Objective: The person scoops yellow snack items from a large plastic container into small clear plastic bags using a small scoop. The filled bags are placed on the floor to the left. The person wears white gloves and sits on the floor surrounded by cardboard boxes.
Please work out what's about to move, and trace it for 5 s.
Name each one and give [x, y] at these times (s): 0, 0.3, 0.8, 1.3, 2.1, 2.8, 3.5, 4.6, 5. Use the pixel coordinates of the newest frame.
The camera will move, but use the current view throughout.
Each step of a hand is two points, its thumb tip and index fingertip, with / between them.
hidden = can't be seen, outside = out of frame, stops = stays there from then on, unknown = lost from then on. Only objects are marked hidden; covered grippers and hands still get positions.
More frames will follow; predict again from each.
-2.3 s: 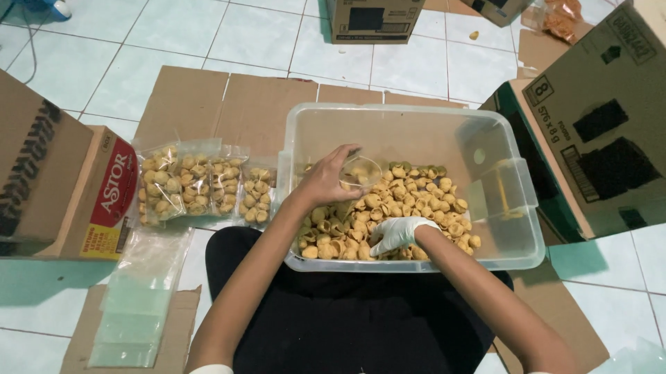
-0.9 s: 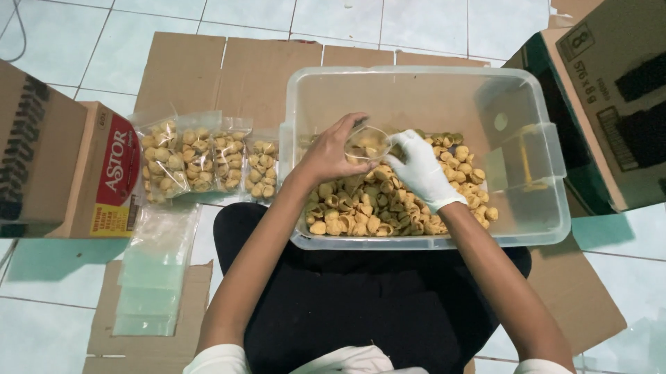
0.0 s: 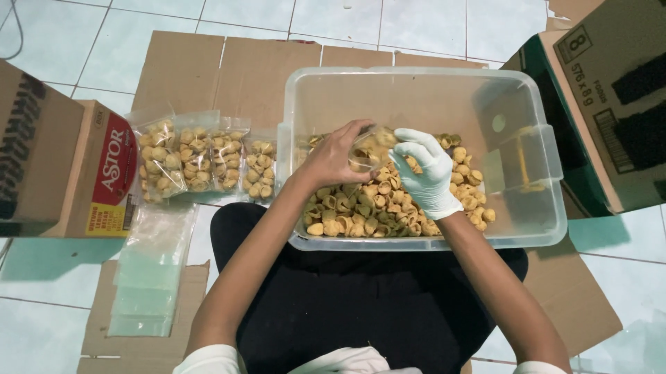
right hand: [390, 147]/[397, 150] [401, 142]/[399, 138] [379, 218]/[380, 208] [383, 224]/[380, 208] [376, 209]/[382, 201] [378, 209]/[385, 203] [379, 206]/[386, 201] [381, 190]/[381, 182] [408, 133]/[421, 124]

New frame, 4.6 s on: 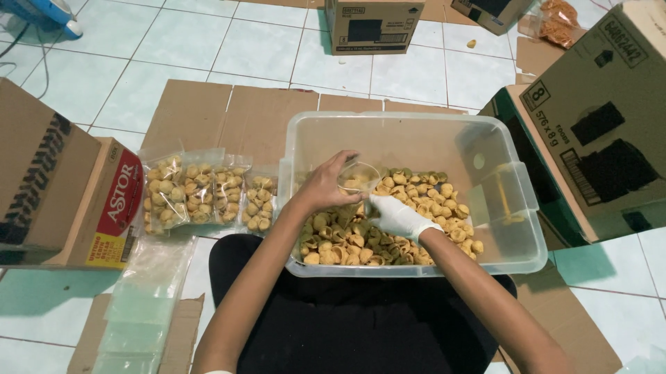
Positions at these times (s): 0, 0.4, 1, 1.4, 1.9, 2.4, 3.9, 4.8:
right hand: [370, 222]/[370, 215] [392, 169]/[403, 161] [395, 169]/[389, 162] [374, 250]/[375, 239] [372, 267]/[373, 238] [371, 269]/[371, 240] [392, 264]/[390, 256] [378, 256]/[394, 250]

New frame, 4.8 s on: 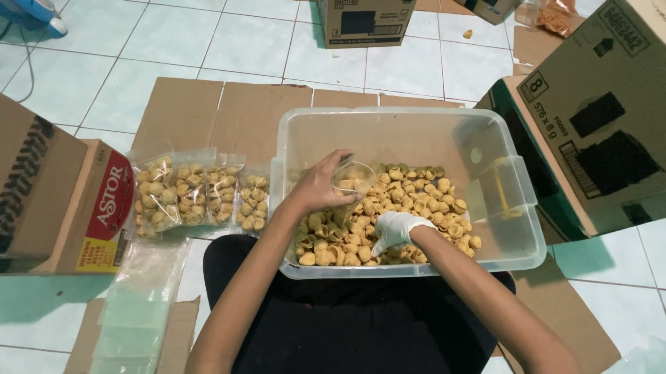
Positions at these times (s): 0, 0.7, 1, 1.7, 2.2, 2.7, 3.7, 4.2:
right hand: [374, 254]/[390, 247] [380, 252]/[392, 247] [376, 249]/[384, 240] [370, 244]/[378, 235] [373, 226]/[374, 226] [379, 174]/[387, 167] [374, 202]/[373, 178] [383, 259]/[373, 242]

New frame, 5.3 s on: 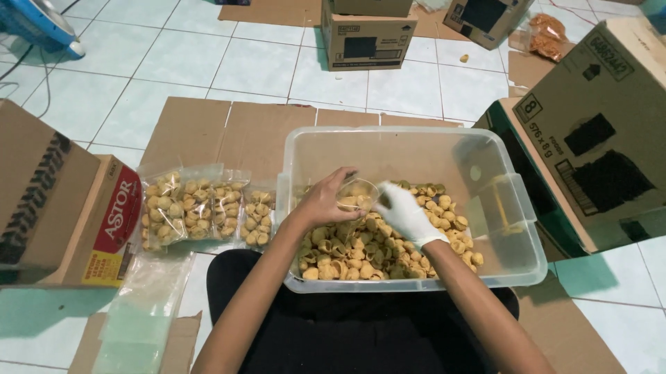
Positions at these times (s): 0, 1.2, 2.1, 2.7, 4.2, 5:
right hand: [373, 208]/[375, 196] [385, 193]/[380, 183] [376, 269]/[370, 253] [382, 274]/[375, 262] [375, 264]/[374, 246] [377, 265]/[376, 247]

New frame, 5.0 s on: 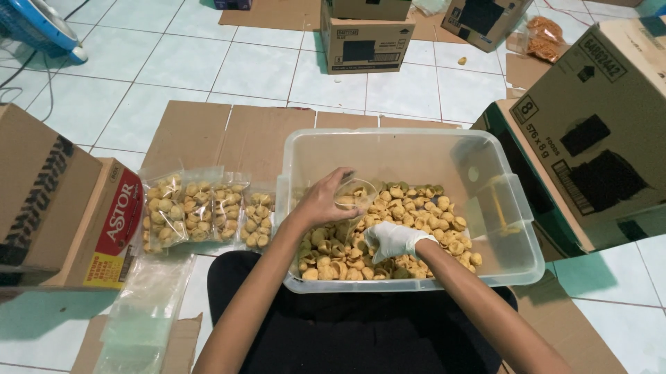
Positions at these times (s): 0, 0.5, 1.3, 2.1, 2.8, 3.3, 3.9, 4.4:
right hand: [375, 266]/[375, 248] [367, 226]/[378, 216] [366, 199]/[373, 195] [371, 250]/[370, 235] [384, 271]/[374, 261] [372, 262]/[377, 250] [372, 253]/[376, 247] [371, 227]/[371, 224]

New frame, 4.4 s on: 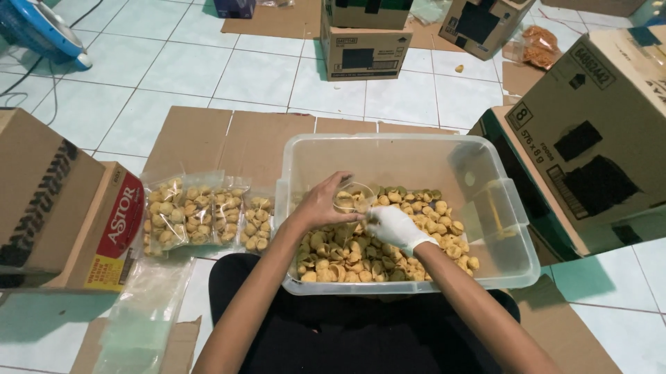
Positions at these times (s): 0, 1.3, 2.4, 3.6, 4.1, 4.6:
clear plastic snack bag: [349, 210] [350, 212] [341, 223] [343, 215] stops
left hand: [358, 221]/[352, 177] [358, 227]/[355, 181] [360, 208]/[355, 193] [358, 214]/[349, 156] [358, 218]/[351, 162] [359, 219]/[353, 167]
right hand: [368, 230]/[368, 226] [376, 202]/[359, 199] [371, 197]/[374, 201] [383, 189]/[383, 174] [366, 278]/[363, 245] [373, 275]/[369, 252]

